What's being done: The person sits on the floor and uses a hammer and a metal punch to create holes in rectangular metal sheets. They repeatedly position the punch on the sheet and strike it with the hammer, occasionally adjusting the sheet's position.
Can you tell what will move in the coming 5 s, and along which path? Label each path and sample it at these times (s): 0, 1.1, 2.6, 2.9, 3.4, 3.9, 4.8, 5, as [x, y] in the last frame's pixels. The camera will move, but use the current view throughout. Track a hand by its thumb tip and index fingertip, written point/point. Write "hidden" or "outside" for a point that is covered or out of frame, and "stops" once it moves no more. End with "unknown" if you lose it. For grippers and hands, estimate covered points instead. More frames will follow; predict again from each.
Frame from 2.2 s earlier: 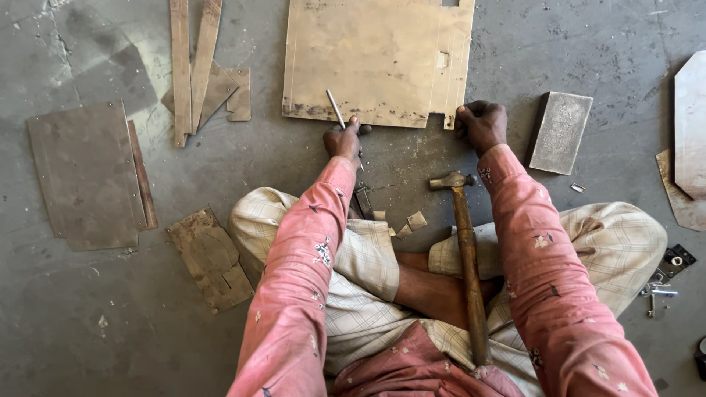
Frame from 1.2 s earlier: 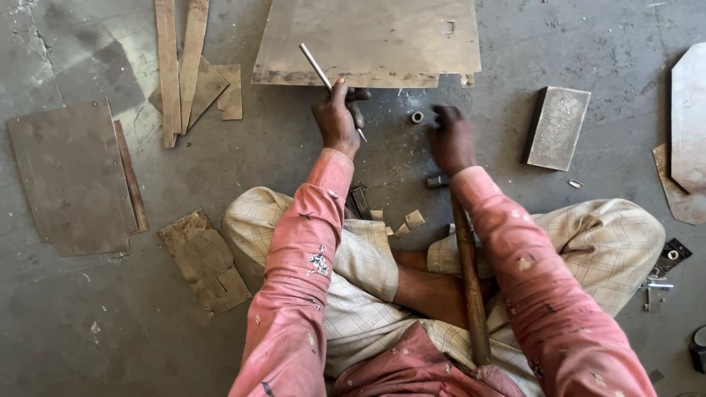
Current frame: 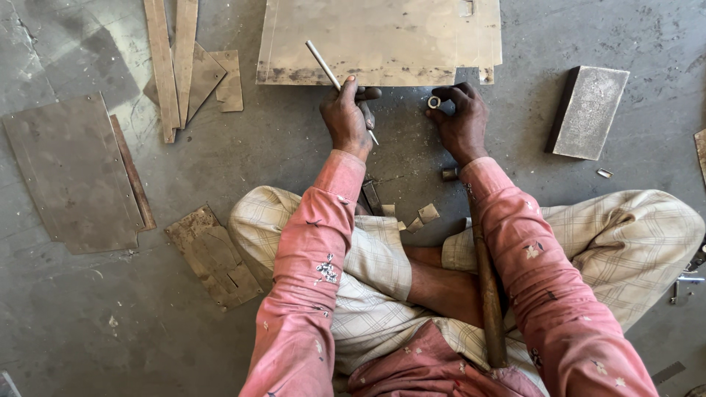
notched brass-colored metal sheet: [381, 24] [383, 37] [381, 29] [381, 29] [381, 29] [374, 45] [398, 39] [399, 37]
thin metal punch: [341, 92] [350, 108] [439, 86] [443, 90] [438, 79] [398, 94] [368, 113] [369, 116]
wooden-handled ball-peen hammer: [485, 261] [485, 261] [534, 171] [615, 134] [477, 265] stops
left hand: [350, 76]/[359, 89] [362, 98]/[370, 111] [445, 96]/[446, 86] [442, 96]/[448, 80] [444, 90]/[441, 86] [419, 96]/[421, 97] [382, 108]/[390, 113] [378, 106]/[388, 113]
right hand: [427, 112]/[435, 94] [472, 94]/[474, 87] [542, 217]/[556, 204] [572, 203]/[581, 204] [481, 134]/[488, 142] [455, 96]/[463, 105] [499, 80]/[500, 79] [516, 98]/[515, 100]

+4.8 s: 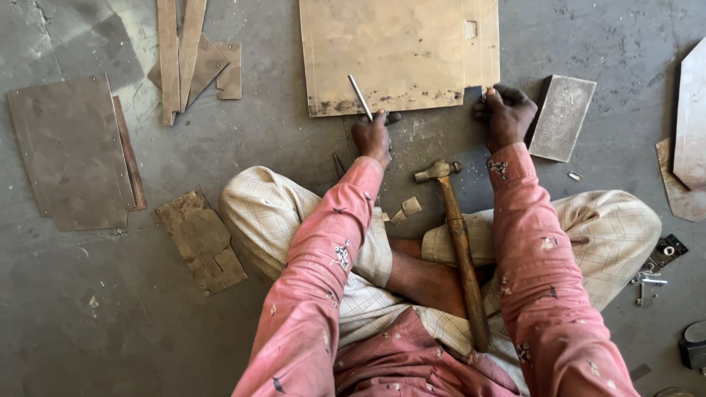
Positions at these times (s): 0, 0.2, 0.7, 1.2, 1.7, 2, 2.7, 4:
notched brass-colored metal sheet: [399, 46] [401, 44] [405, 43] [405, 43] [405, 43] [405, 43] [412, 45] [430, 42]
thin metal punch: [368, 114] [369, 115] [414, 71] [438, 86] [437, 90] [434, 103] [351, 120] [408, 73]
wooden-handled ball-peen hammer: [462, 249] [462, 249] [479, 252] [666, 200] [527, 153] [492, 239] [492, 233] [494, 233]
left hand: [382, 109]/[388, 115] [378, 106]/[387, 114] [427, 88]/[430, 83] [443, 98]/[437, 89] [436, 95]/[436, 89] [440, 98]/[446, 92] [360, 105]/[368, 115] [421, 83]/[422, 70]
right hand: [490, 89]/[491, 88] [504, 105]/[504, 107] [472, 258]/[469, 242] [522, 201]/[529, 188] [533, 188]/[541, 190] [486, 250]/[483, 237] stops

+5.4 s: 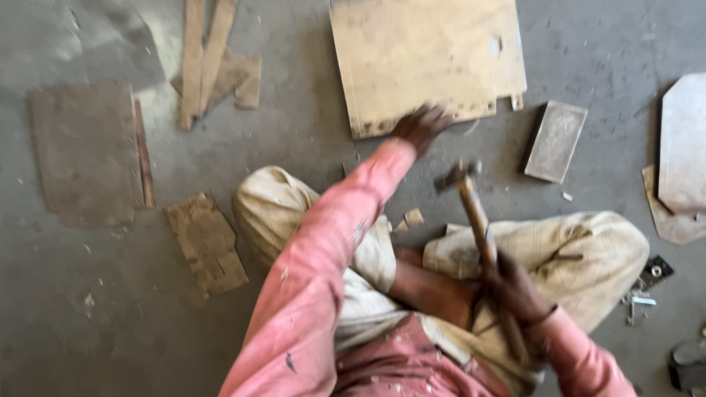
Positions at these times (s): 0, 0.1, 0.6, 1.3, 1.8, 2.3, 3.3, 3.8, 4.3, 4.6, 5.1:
notched brass-colored metal sheet: [428, 62] [428, 62] [428, 66] [382, 60] [384, 58] [387, 57] [387, 57] [387, 57] [387, 56] [449, 58] [448, 64]
thin metal punch: [430, 115] [401, 109] [345, 88] [377, 129] [369, 111] [405, 93] [434, 117] [397, 111] [302, 111] [393, 120] [378, 107]
wooden-handled ball-peen hammer: [487, 249] [485, 262] [486, 252] [486, 252] [486, 250] [492, 252] [520, 182] [490, 271] [487, 261] stops
left hand: [437, 108]/[439, 110] [423, 104]/[423, 109] [353, 81]/[345, 99] [394, 116]/[384, 132] [389, 97]/[394, 110] [415, 100]/[413, 93] [429, 120]/[437, 107] [413, 114]/[412, 115] [310, 96]/[312, 109] [400, 124]/[397, 134] [390, 107]/[390, 117]
right hand: [482, 268]/[480, 255] [479, 273]/[478, 259] [476, 269]/[475, 257] [478, 265]/[477, 255] [478, 263]/[478, 258] [482, 265]/[483, 255] [521, 216]/[532, 205] [479, 278]/[478, 267] [479, 272]/[477, 267] stops

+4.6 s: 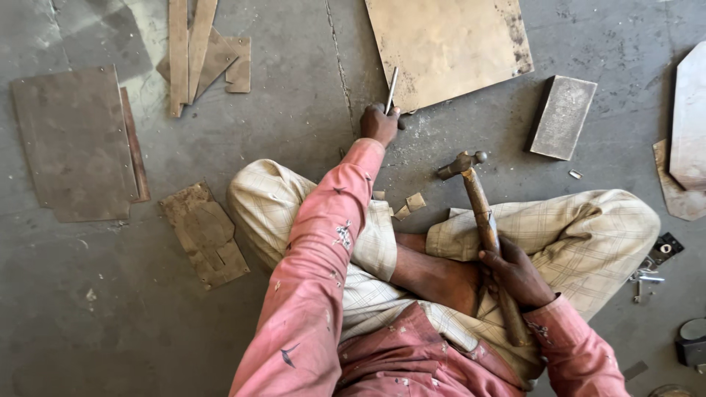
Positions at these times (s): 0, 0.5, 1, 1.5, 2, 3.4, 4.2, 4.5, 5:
thin metal punch: [389, 104] [373, 90] [396, 82] [423, 94] [416, 87] hidden [379, 91] stops
wooden-handled ball-peen hammer: [491, 240] [488, 242] [539, 200] [514, 158] [511, 197] [476, 258] stops
left hand: [397, 107]/[394, 118] [386, 90]/[386, 100] [409, 91]/[408, 84] [424, 100]/[429, 91] [421, 96]/[426, 92] [399, 82]/[389, 86] [395, 101]/[385, 105] stops
right hand: [481, 254]/[480, 251] [479, 253]/[481, 255] [527, 245]/[532, 235] [526, 194]/[538, 182] [503, 229]/[513, 221] [482, 88]/[478, 82] [480, 227]/[485, 220] [461, 261]/[479, 233] [462, 261]/[480, 231]

